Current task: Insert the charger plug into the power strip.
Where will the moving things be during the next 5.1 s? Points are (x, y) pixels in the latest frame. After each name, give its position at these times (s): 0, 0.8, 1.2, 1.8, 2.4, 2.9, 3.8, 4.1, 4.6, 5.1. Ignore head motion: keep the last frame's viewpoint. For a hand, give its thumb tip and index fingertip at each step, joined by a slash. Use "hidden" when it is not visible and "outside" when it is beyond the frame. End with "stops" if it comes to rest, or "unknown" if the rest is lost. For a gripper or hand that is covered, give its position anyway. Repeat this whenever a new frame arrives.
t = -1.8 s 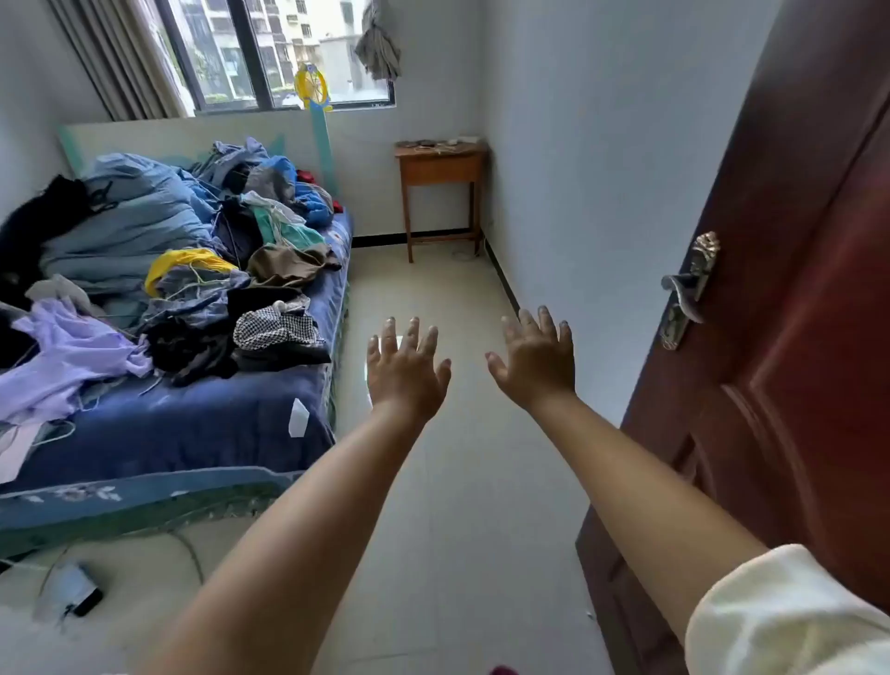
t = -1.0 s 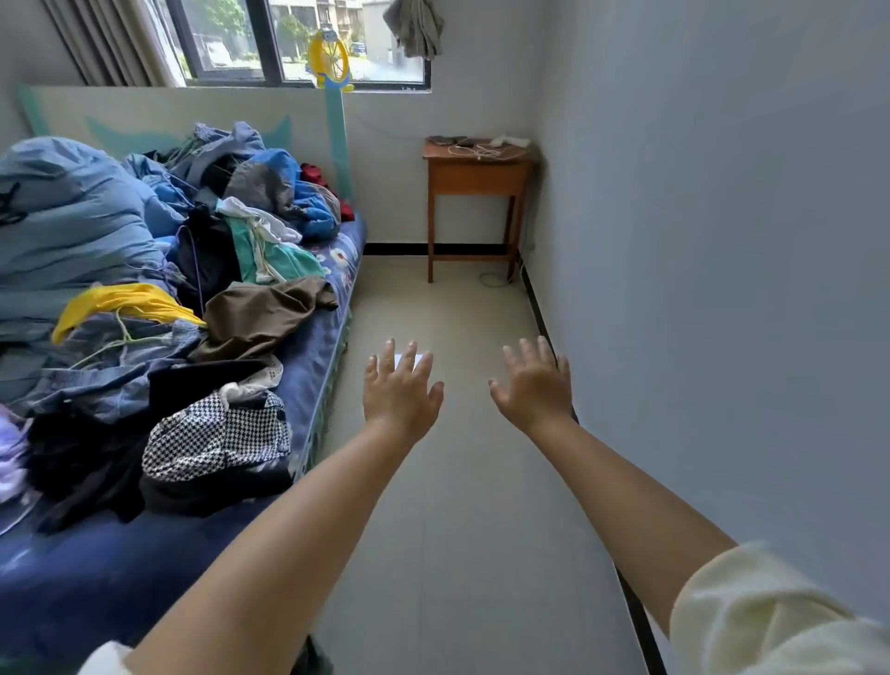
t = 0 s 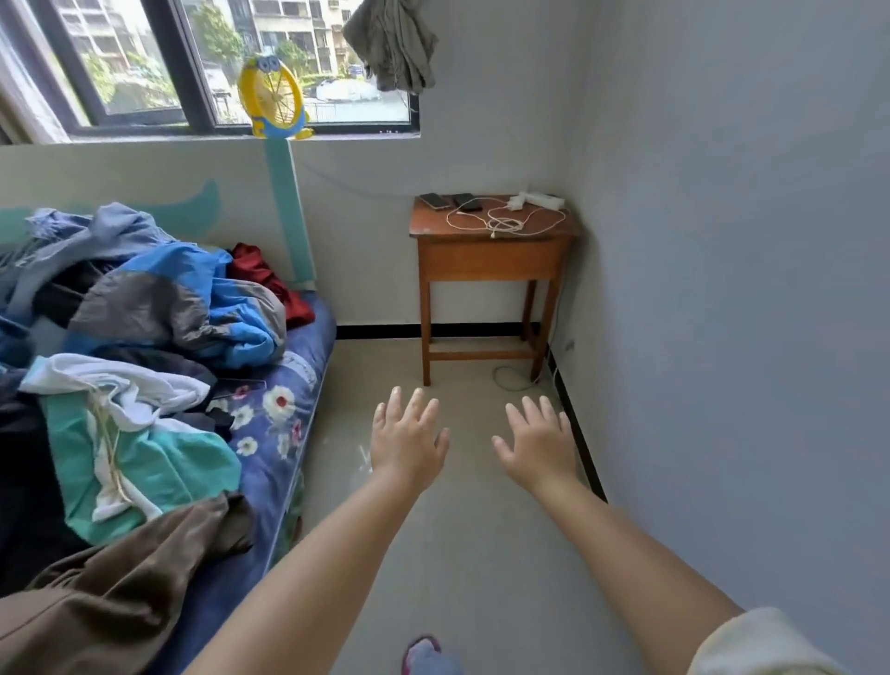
white charger plug: (513, 206) (513, 206) (513, 206) (513, 206) (512, 205) (523, 202) (533, 189) stops
white charging cable: (501, 224) (501, 224) (501, 224) (501, 224) (501, 224) (503, 210) (518, 197) stops
left hand: (445, 424)/(433, 390) (458, 232)/(452, 223) (466, 209)/(462, 204) (472, 212)/(469, 209) (476, 198)/(469, 210) (500, 198)/(499, 192) (505, 207)/(503, 205) stops
right hand: (495, 433)/(509, 399) (504, 248)/(512, 237) (500, 221)/(506, 214) (503, 217)/(510, 213) (510, 212)/(510, 205) (522, 207)/(521, 200) (533, 179)/(535, 181) (536, 182)/(536, 180) (546, 184)/(538, 184) (536, 185)/(538, 184)

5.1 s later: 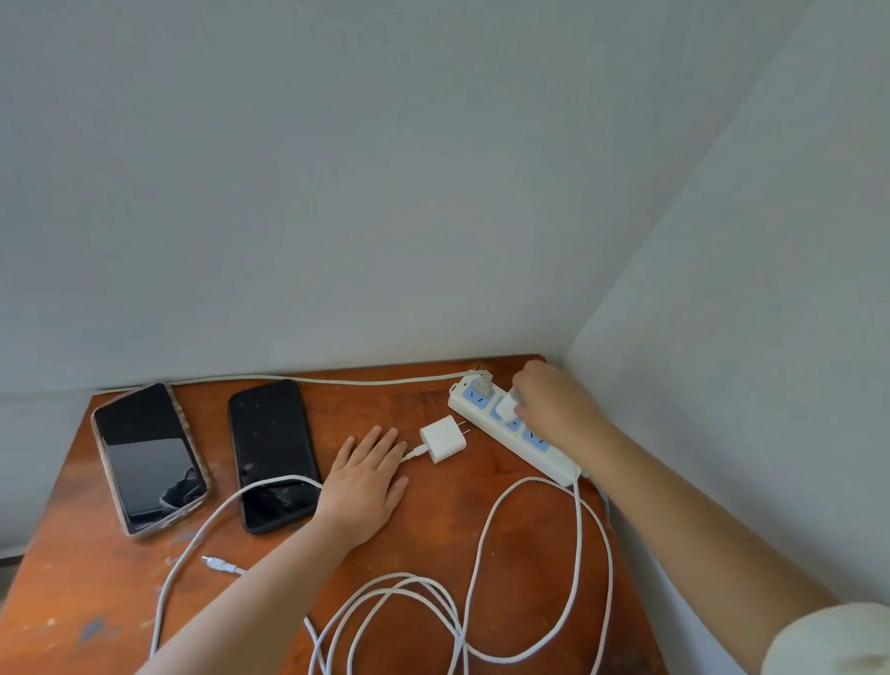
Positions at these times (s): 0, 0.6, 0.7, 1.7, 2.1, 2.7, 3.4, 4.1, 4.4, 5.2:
white charger plug: (509, 406) (512, 403) (512, 404) (514, 392) (513, 391) stops
right hand: (512, 399)/(518, 388) (523, 437)/(524, 412) (529, 445)/(526, 420) (510, 435)/(508, 390) (509, 466)/(507, 418) (509, 458)/(505, 412) stops

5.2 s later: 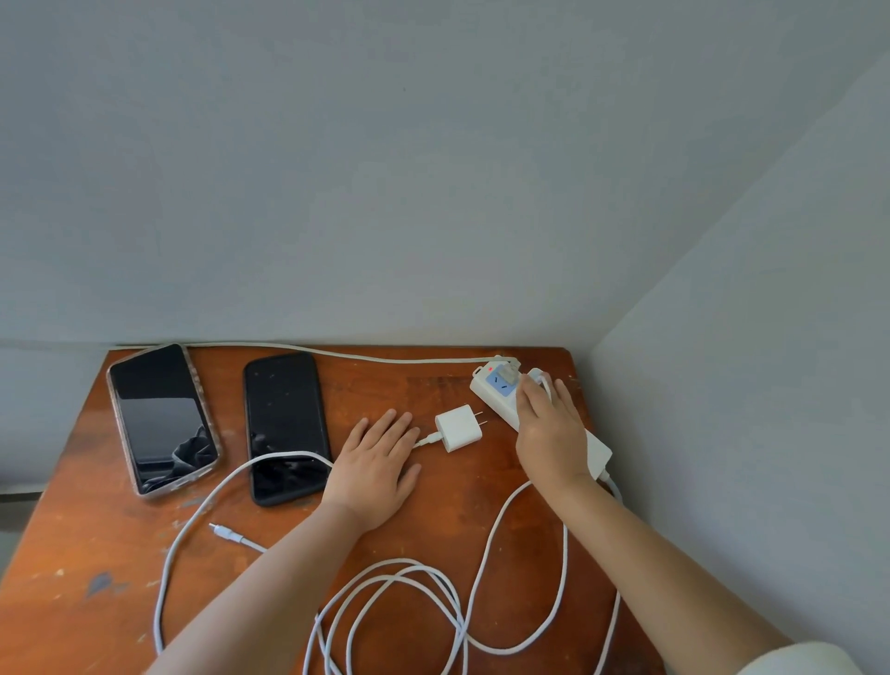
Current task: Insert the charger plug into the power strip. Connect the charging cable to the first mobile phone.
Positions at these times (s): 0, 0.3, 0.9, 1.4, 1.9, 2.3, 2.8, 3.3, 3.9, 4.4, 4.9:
white charging cable: (464, 630) (465, 629) (464, 622) (418, 633) (418, 633) (416, 643) (402, 628) (407, 629) (395, 612) (379, 589) (393, 597)
left hand: (423, 454)/(421, 414) (423, 454)/(421, 414) (422, 455)/(418, 414) (298, 515)/(302, 460) (171, 597)/(176, 528) (169, 596)/(176, 530) (211, 670)/(251, 583) (210, 612)/(252, 564) (207, 619)/(254, 590) (231, 622)/(272, 565) (264, 628)/(284, 530)
right hand: (528, 458)/(529, 405) (531, 468)/(529, 410) (515, 423)/(521, 367) (470, 513)/(474, 473) outside outside outside/(352, 662) outside (374, 652)/(364, 619) (352, 553)/(360, 537) (492, 482)/(492, 478)

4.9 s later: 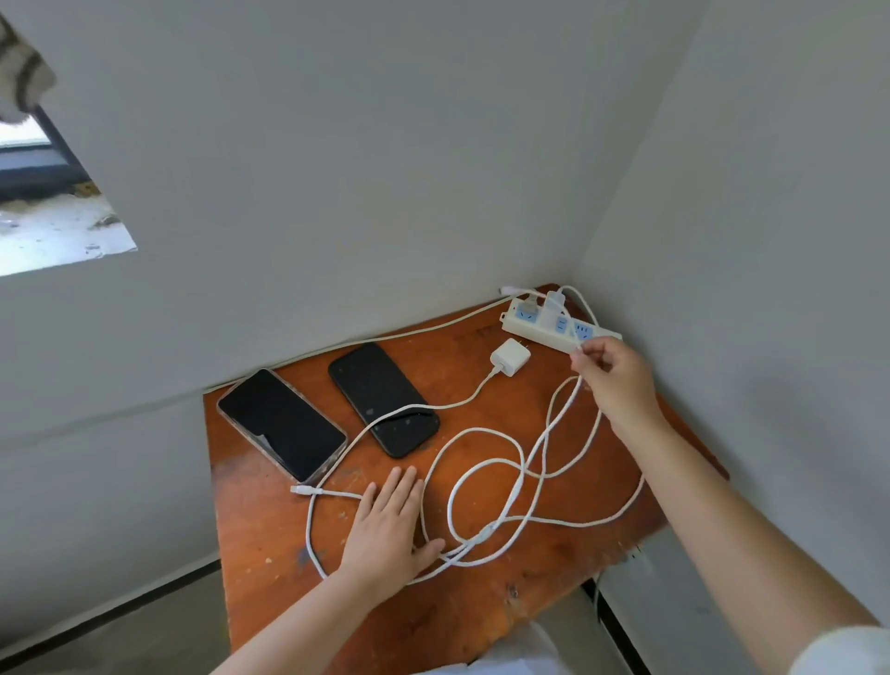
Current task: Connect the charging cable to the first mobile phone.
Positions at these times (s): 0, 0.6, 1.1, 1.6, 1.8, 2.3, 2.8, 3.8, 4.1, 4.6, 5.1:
smartphone in a clear case: (282, 426) (282, 426) (282, 426) (285, 425) (285, 426) (286, 427) (279, 440) (297, 460) (298, 463) stops
white charging cable: (521, 480) (510, 472) (461, 489) (449, 498) (454, 501) (461, 503) stops
left hand: (446, 530)/(424, 465) (381, 486)/(396, 450) (310, 486)/(309, 463) (262, 464)/(262, 426) (265, 446)/(271, 401) (273, 451)/(332, 400) (291, 476)/(326, 402) (328, 496)/(328, 401) (330, 499)/(331, 405) (333, 498)/(334, 406) (339, 500)/(342, 410)
right hand: (571, 351)/(571, 348) (550, 350)/(549, 343) (444, 431)/(438, 434) (389, 502)/(357, 500) (402, 519)/(371, 519) (386, 454)/(382, 453) (377, 419)/(374, 415) (398, 460)/(394, 454) (394, 465)/(392, 459) (401, 473)/(397, 468) (398, 475)/(397, 473)

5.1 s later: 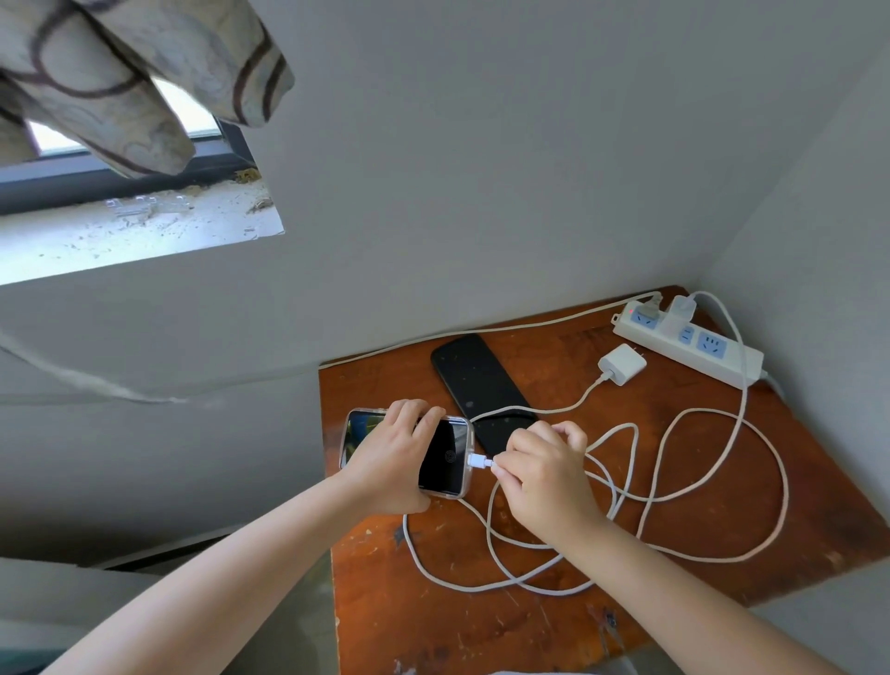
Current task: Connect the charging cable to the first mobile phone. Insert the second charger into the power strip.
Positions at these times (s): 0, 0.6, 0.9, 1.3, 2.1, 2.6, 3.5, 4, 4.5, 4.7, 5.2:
smartphone in a clear case: (406, 452) (410, 452) (413, 447) (414, 449) (383, 411) (395, 404) stops
left hand: (438, 489)/(447, 401) (439, 488)/(452, 405) (437, 487)/(457, 406) (432, 486)/(463, 413) (366, 440)/(428, 405) (382, 431)/(440, 400) (381, 469)/(379, 450) (377, 510)/(380, 502) (407, 513)/(368, 470) stops
right hand: (500, 476)/(501, 475) (505, 482)/(504, 479) (501, 487)/(501, 484) (499, 501)/(503, 497) (503, 510)/(497, 488) (506, 517)/(496, 492) (479, 559)/(482, 530) (472, 505)/(469, 495) (529, 486)/(548, 499) (537, 495)/(555, 480) (541, 497)/(552, 463)

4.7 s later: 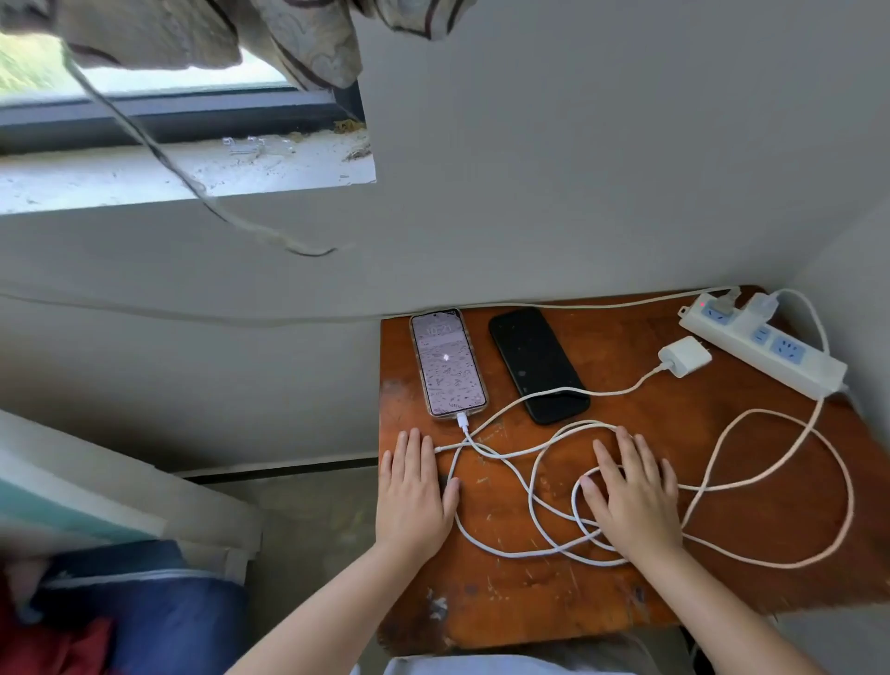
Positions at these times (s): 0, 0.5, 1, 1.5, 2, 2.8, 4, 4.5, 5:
white charger plug: (684, 356) (684, 356) (686, 354) (737, 331) (859, 323) (876, 318) (807, 326) (807, 329) (800, 332)
left hand: (456, 466)/(425, 423) (457, 463)/(425, 418) (541, 443)/(515, 395) (662, 386)/(632, 343) (742, 375)/(712, 351) (737, 361)/(702, 325) (689, 390)/(660, 350) (690, 389)/(661, 350) (697, 385)/(674, 344)
right hand: (583, 462)/(598, 458) (583, 470)/(597, 441) (672, 371)/(648, 338) (745, 354)/(748, 339) (882, 297)/(877, 292) (883, 295)/outside (822, 310)/(830, 323) (820, 311)/(823, 299) (814, 304)/(810, 307)

